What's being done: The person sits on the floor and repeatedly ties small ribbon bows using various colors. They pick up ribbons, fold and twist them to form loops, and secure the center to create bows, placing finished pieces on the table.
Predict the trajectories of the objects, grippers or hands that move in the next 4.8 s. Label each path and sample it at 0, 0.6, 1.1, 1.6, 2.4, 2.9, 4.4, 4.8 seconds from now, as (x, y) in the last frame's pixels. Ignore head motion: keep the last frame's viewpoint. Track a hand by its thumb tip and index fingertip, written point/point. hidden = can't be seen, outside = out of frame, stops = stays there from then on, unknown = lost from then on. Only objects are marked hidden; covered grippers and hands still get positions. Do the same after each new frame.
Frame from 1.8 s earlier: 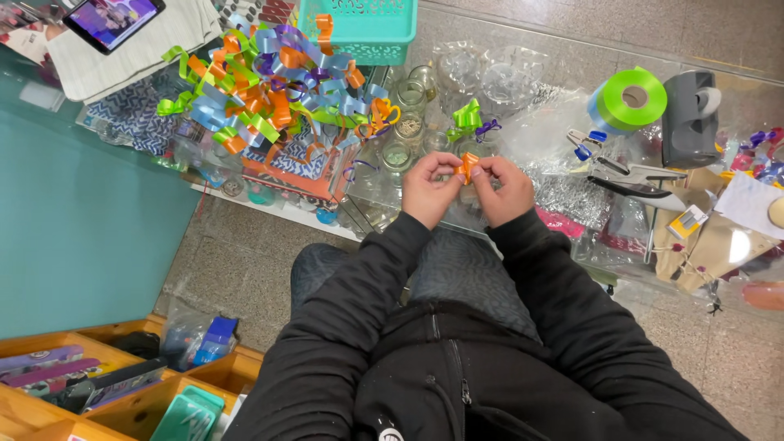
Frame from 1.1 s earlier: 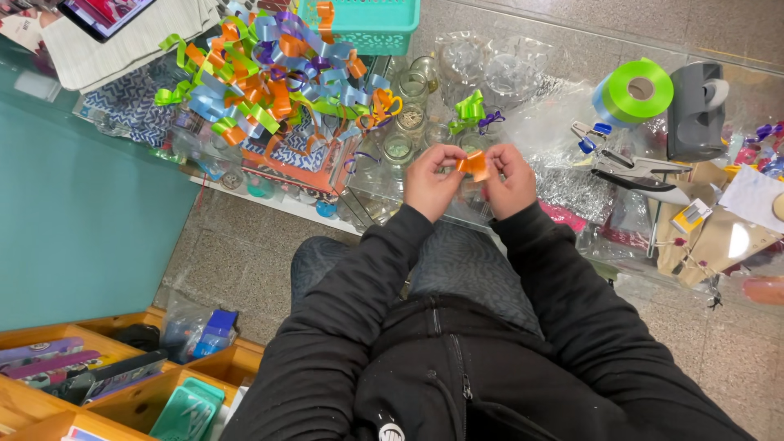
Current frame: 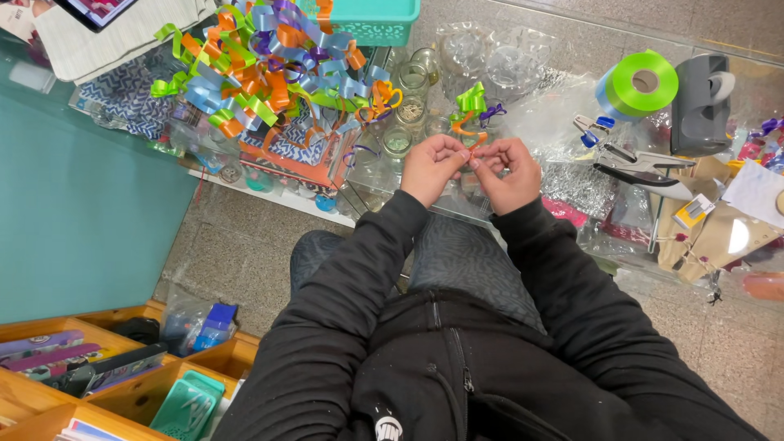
small orange ribbon: (469, 142) (467, 141) (466, 143) (466, 157) (471, 162) (467, 164) hidden (472, 163)
right hand: (470, 162)/(488, 155) (476, 160)/(478, 153) (477, 159)/(475, 158) stops

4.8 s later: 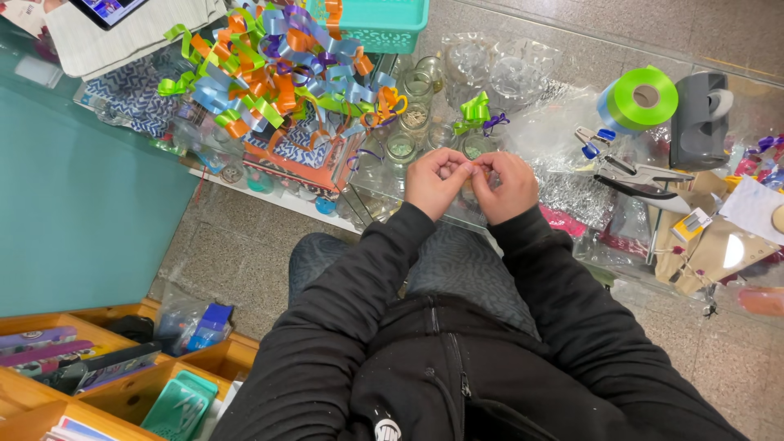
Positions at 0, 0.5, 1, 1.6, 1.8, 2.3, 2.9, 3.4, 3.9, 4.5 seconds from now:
small orange ribbon: (475, 170) (476, 176) (469, 192) (472, 169) (472, 169) (473, 169) (472, 183) (472, 186) (472, 189) (470, 193)

